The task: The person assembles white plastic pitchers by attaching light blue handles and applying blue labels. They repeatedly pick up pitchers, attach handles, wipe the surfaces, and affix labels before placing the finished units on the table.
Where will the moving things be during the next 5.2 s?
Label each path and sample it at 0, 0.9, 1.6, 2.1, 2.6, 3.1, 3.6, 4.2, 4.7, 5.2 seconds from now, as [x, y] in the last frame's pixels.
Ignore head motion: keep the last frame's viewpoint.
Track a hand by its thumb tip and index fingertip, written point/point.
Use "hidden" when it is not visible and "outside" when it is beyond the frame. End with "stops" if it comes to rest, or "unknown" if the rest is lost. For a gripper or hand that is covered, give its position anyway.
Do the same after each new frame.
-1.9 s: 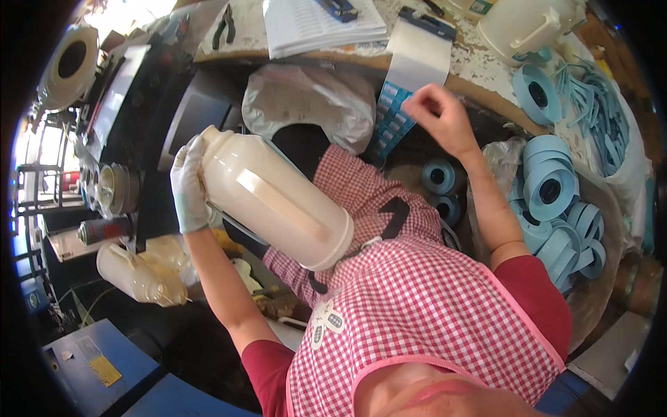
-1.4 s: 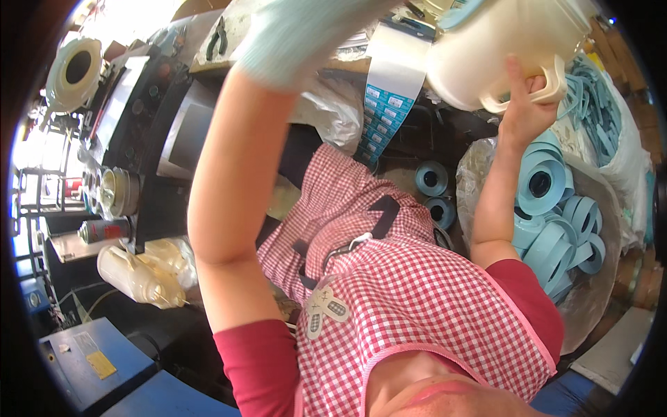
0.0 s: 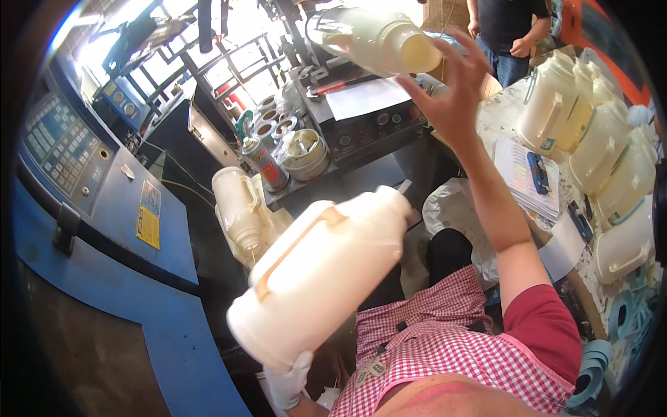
white plastic pitcher: [370, 40] [346, 32] [365, 42] [351, 33] [350, 38] hidden hidden hidden hidden [352, 37]
white plastic pitcher: [318, 276] [422, 289] [422, 289] [422, 289] [422, 289] [431, 311] [451, 314] [425, 267] [433, 262] [432, 240]
small white plastic sprue: [402, 188] hidden hidden hidden hidden hidden [512, 271] [373, 179] [446, 279] hidden
left hand: [304, 350]/[287, 331] [348, 265]/[332, 268] [400, 46]/[383, 26] [384, 47]/[385, 22] [378, 45]/[378, 22] [390, 297]/[388, 276] [439, 311]/[420, 261] [338, 186]/[386, 190] [369, 216]/[423, 217] [424, 248]/[413, 205]
right hand: [404, 68]/[428, 41] [351, 52]/[348, 23] [401, 141]/[397, 122] [395, 141]/[391, 122] [420, 222]/[416, 215] [488, 304]/[483, 288] [476, 288]/[479, 252] [450, 283]/[459, 273] [432, 287]/[437, 267] [491, 63]/[494, 64]

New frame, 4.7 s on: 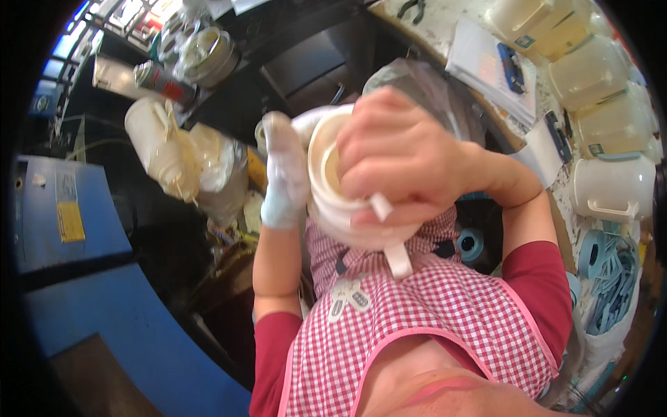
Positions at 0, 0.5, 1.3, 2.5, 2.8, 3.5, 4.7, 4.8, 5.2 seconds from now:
white plastic pitcher: hidden outside outside outside outside outside [433, 129] [403, 147] [360, 125]
white plastic pitcher: [354, 182] [353, 146] [261, 183] [301, 187] [297, 203] [280, 199] outside hidden outside
translucent sealing ring: hidden hidden hidden [361, 141] [322, 202] hidden hidden hidden hidden
left hand: [256, 122]/[345, 109] [341, 160]/[328, 94] [263, 185]/[220, 165] [337, 201]/[301, 158] [350, 210]/[320, 170] [308, 163]/[294, 106] outside outside unknown
right hand: [358, 218]/[364, 188] outside [400, 113]/[401, 111] [367, 154]/[345, 135] [336, 216]/[319, 207] [367, 162]/[334, 142] [539, 78]/[533, 65] [480, 70]/[471, 60] [367, 40]/[368, 39]

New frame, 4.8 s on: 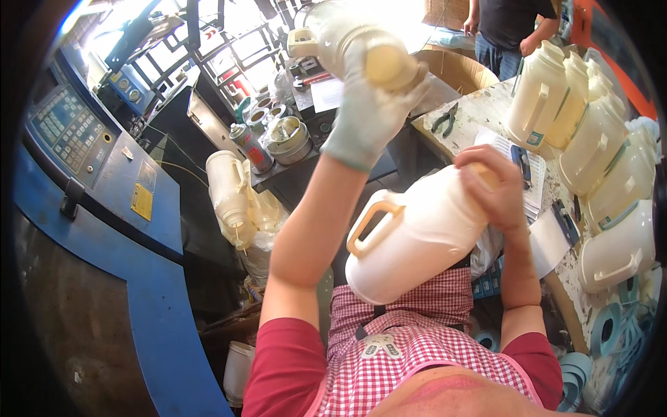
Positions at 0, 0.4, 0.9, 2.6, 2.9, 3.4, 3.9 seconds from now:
white plastic pitcher: [419, 235] [395, 210] [389, 191] [381, 262] [372, 251] [380, 270] [379, 273]
white plastic pitcher: [354, 47] [336, 30] [331, 42] hidden hidden hidden hidden
blue barcode label: hidden hidden hidden [525, 280] [521, 276] [422, 307] [398, 304]
strip of blue labels: [547, 245] [547, 245] [547, 245] [518, 273] [513, 269] stops
left hand: [397, 59]/[390, 44] [339, 16]/[361, 24] [334, 12]/[352, 20] [361, 180]/[371, 176] [324, 169]/[343, 169] [382, 190]/[386, 201] [378, 192]/[383, 201]
right hand: [469, 171]/[463, 165] [404, 152]/[406, 150] [375, 139]/[374, 113] [531, 287]/[536, 284] [529, 286]/[533, 284] [431, 304]/[438, 297] [399, 299]/[406, 290]

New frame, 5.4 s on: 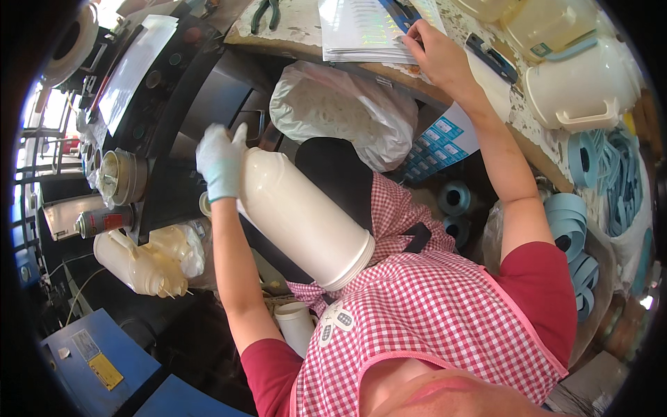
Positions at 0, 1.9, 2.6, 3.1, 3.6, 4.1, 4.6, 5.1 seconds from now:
white plastic pitcher: [302, 217] [291, 218] [257, 200] [277, 211] [285, 244] [341, 196] [369, 157] [272, 261]
light blue handle: hidden hidden hidden hidden [209, 159] [257, 131] [274, 98] [129, 151]
left hand: [244, 124]/[227, 132] [207, 195]/[209, 184] [136, 252]/[122, 232] [301, 268]/[252, 244] [203, 277]/[199, 251] [217, 249]/[220, 219] [249, 221]/[255, 199] [179, 296]/[157, 265]
right hand: [401, 39]/[409, 38] [393, 4]/[409, 5] [593, 156]/[589, 156] [598, 97]/[594, 87] [255, 157]/[243, 181] [293, 133]/[275, 158] [288, 130]/[273, 152] [237, 180]/[243, 186]

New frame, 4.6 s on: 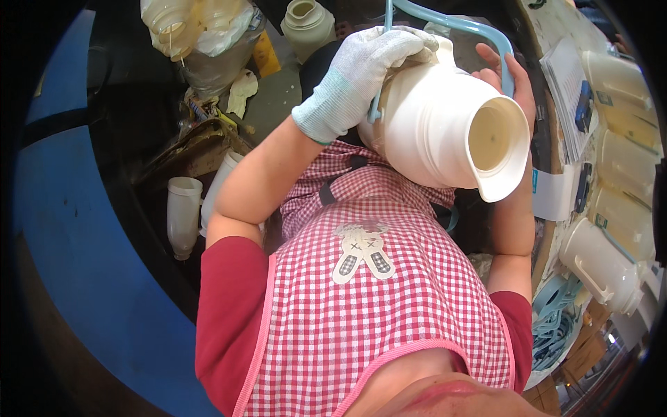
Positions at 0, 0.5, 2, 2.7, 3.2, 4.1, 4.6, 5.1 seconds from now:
white plastic pitcher: [443, 127] [325, 101] hidden [640, 198] stops
white plastic pitcher: hidden hidden [317, 70] [471, 173] [471, 55] [329, 27] [356, 66] [360, 82]
translucent sealing ring: hidden hidden hidden hidden hidden hidden [496, 87] [396, 90]
left hand: [412, 50]/[427, 47] outside [255, 210]/[250, 202] [520, 95]/[522, 82] [218, 224]/outside [345, 61]/[317, 0] [379, 97]/[369, 26] [393, 126]/[402, 59]
right hand: [506, 59]/[475, 49] [473, 27]/[440, 30] [499, 9]/outside [506, 114]/[504, 121] unknown

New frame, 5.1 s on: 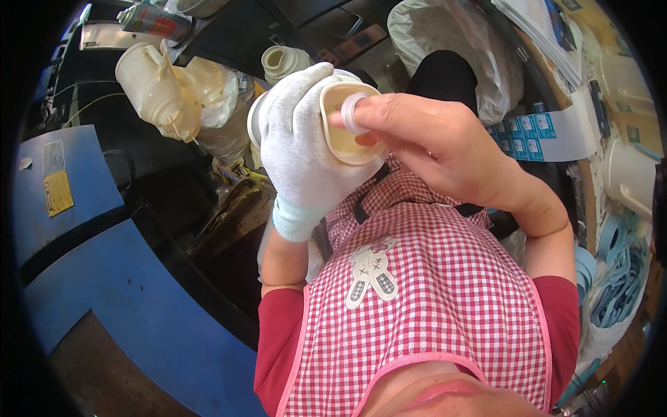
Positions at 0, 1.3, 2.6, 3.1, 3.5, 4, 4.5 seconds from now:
white plastic pitcher: hidden hidden [402, 33] [374, 18] hidden hidden hidden
white plastic pitcher: [323, 120] outside hidden hidden hidden hidden hidden
left hand: [379, 139]/[348, 83] [110, 166]/[87, 155] unknown

